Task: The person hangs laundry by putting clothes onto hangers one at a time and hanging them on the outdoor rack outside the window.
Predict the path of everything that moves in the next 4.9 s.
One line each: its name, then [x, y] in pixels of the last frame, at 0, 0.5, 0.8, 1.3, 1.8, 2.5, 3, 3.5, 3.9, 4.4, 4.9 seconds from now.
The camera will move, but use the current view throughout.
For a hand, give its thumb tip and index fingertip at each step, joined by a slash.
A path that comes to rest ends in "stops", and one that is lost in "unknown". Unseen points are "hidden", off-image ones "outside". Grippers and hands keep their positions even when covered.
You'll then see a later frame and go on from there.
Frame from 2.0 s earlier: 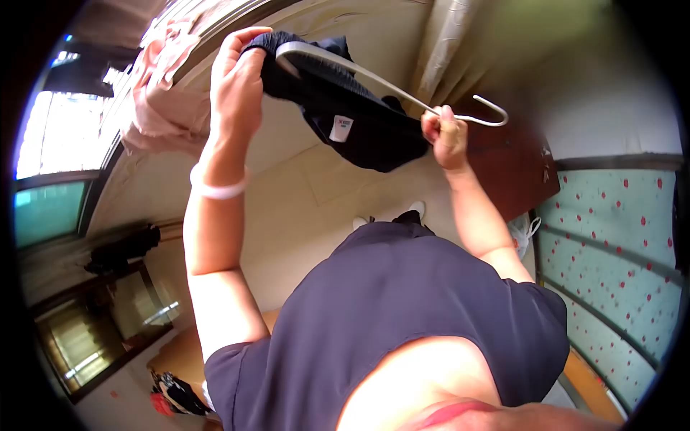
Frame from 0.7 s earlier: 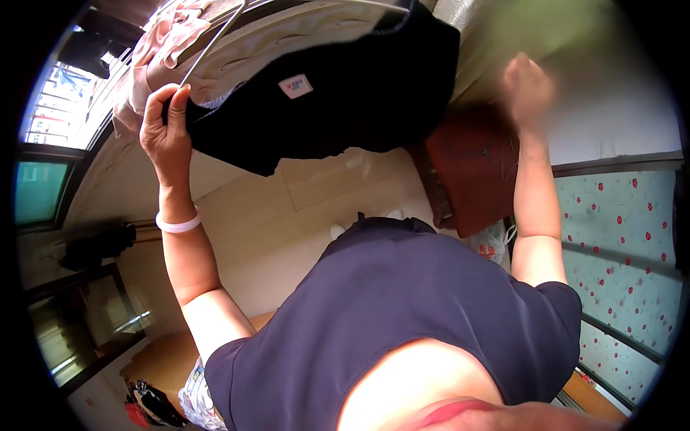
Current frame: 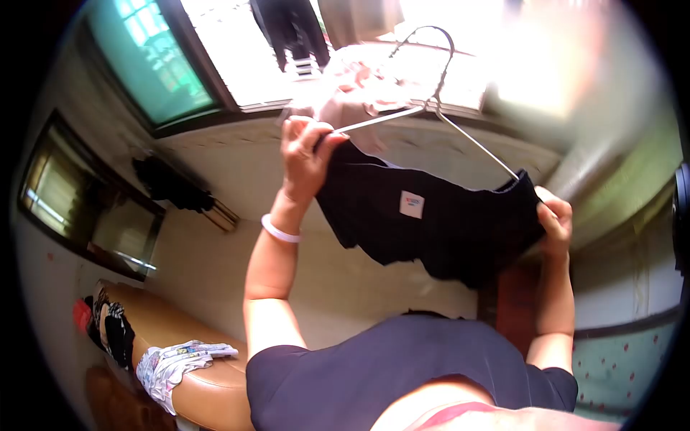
black shorts with white label: [429, 224] [348, 167] [350, 124] [378, 40] [430, 5] outside outside hidden hidden hidden hidden
white wire hanger: [433, 106] [313, 14] outside hidden hidden hidden hidden hidden hidden hidden hidden
pink pajama pants: [347, 81] [347, 81] [347, 81] [347, 81] [347, 81] [347, 81] [347, 81] [347, 81] [351, 108] [288, 119] [314, 150]
left hand: [346, 135]/[333, 130] [257, 72]/[249, 74] [242, 57]/[238, 53] [298, 95]/[288, 84] [324, 86]/[316, 78] [312, 95]/[310, 89] [313, 95]/[313, 90] [314, 91]/[313, 85] [312, 95]/[309, 87] [241, 75]/[251, 67] [276, 143]/[283, 133]
right hand: [543, 207]/[532, 208] [494, 106]/[466, 102] [506, 53]/[474, 36] outside unknown

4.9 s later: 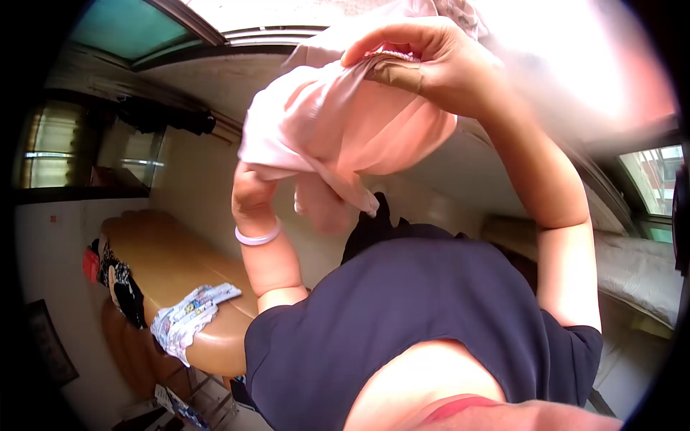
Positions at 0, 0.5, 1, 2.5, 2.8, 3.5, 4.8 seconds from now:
pink pajama pants: [340, 124] [391, 184] [424, 228] [506, 257] [504, 260] [386, 309] [346, 324]
blue hanger: hidden hidden hidden [513, 319] [517, 331] [548, 344] [357, 349]
left hand: [271, 163]/[285, 133] [401, 233]/[411, 225] [424, 209]/[419, 208] [540, 261]/[536, 243] [535, 271]/[530, 259] [397, 305]/[394, 294] [256, 329]/[267, 331]
right hand: [369, 72]/[348, 65] [400, 271]/[397, 265] [463, 285]/[464, 274] [526, 309]/[525, 308] [518, 328]/[515, 326] [553, 336]/[541, 342] [351, 350]/[357, 334]

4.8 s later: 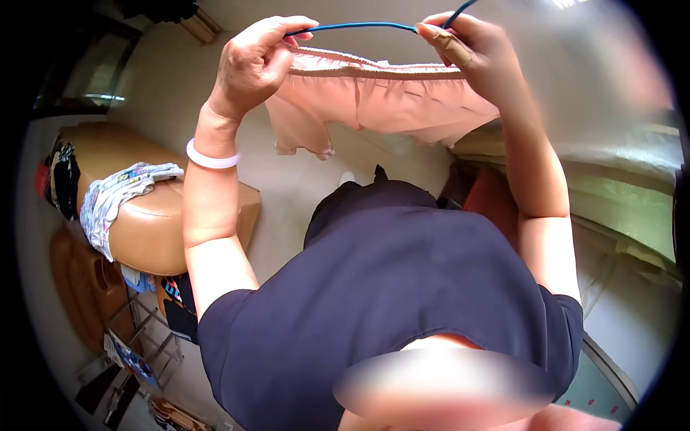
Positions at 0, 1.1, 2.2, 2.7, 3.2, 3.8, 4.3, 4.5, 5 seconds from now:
pink pajama pants: [372, 102] [329, 58] [612, 24] hidden hidden hidden hidden hidden hidden
blue hanger: [437, 28] outside hidden hidden hidden hidden hidden hidden hidden
left hand: [285, 40]/[312, 25] outside [421, 59]/[420, 24] unknown
right hand: [429, 31]/[426, 34] [486, 60]/[478, 41] unknown

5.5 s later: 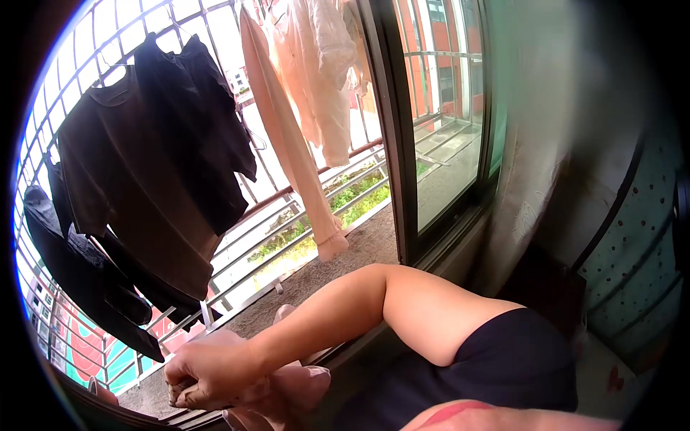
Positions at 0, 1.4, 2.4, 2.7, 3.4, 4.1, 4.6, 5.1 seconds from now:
pink printed pajama top: [270, 383] [416, 412] [425, 430] [438, 423] [466, 398] outside outside hidden
left hand: [255, 370]/[220, 362] [400, 425]/[349, 421] outside outside outside unknown
right hand: [190, 404]/[190, 395] outside [460, 385]/[450, 383] [484, 387]/[470, 385] [464, 346]/[464, 346] outside outside outside

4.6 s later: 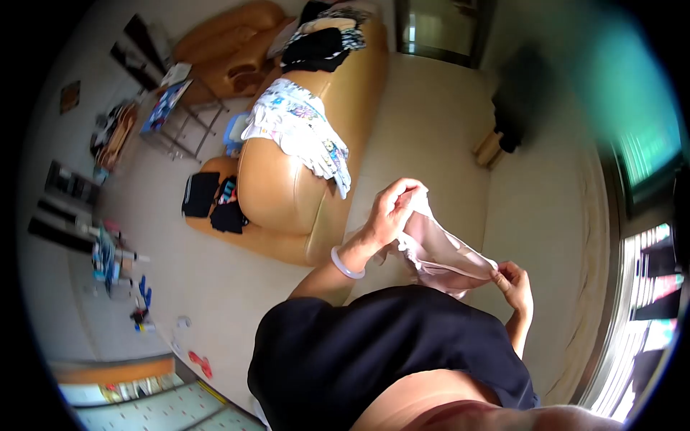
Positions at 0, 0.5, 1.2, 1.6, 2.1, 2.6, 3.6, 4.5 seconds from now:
pink printed pajama top: [440, 253] [426, 138] [432, 58] [452, 57] [473, 52] [463, 42] [383, 87] [349, 120]
light purple hanger: hidden hidden [526, 24] [537, 35] [531, 33] [499, 25] [409, 56] [275, 78]
black top with white trim: [512, 102] [512, 102] [512, 102] [523, 67] [522, 78] [490, 78] [443, 62] [391, 35]
left hand: [421, 194]/[424, 188] [411, 121]/[414, 110] [417, 41]/[422, 45] [431, 36]/[435, 38] [458, 37]/[460, 35] [468, 44]/[472, 50] [380, 82]/[379, 80] [311, 132]/[317, 132]
right hand: [492, 270]/[496, 272] [511, 158]/[513, 158] [541, 58]/[542, 61] [538, 55]/[540, 60] [537, 61]/[538, 59] [515, 43]/[514, 41] [434, 24]/[431, 29] outside

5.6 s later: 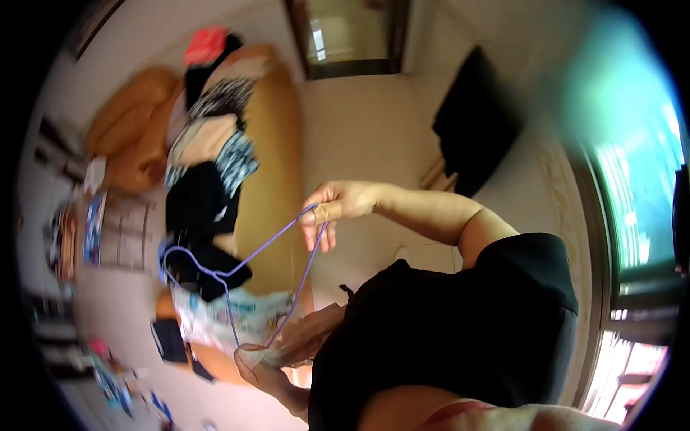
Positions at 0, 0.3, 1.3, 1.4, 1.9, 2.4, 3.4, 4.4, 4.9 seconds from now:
pink printed pajama top: [307, 336] [318, 263] [445, 127] [445, 121] [398, 108] [388, 106] [390, 106] [460, 276] [519, 261]
light purple hanger: [221, 277] [347, 109] [423, 97] [426, 96] [397, 87] [391, 89] [402, 95] [505, 267] [560, 263]
large purple hanger: [509, 52] [509, 52] [509, 52] [509, 52] [509, 52] [509, 52] [527, 29] [519, 287] [567, 285]
plain black folded garment: [477, 121] [477, 121] [477, 121] [477, 121] [477, 121] [477, 121] [489, 89] [446, 318] [470, 308]
white clothespin: hidden [498, 78] [498, 78] [499, 77] [499, 79] [498, 69] [546, 54] hidden hidden
left hand: [246, 351]/[255, 353] [265, 255]/[270, 243] [424, 105]/[428, 105] [424, 103]/[429, 102] [392, 92]/[398, 91] [384, 92]/[391, 91] [392, 97]/[400, 95] [494, 261]/[501, 269] [556, 249]/[558, 261]
right hand: [303, 216]/[310, 238] [438, 129]/[424, 141] [494, 77]/[500, 77] [495, 73]/[507, 76] [489, 71]/[500, 81] [500, 61]/[502, 67] [531, 42]/[537, 48] [512, 430]/[516, 418] [406, 397]/[406, 377]

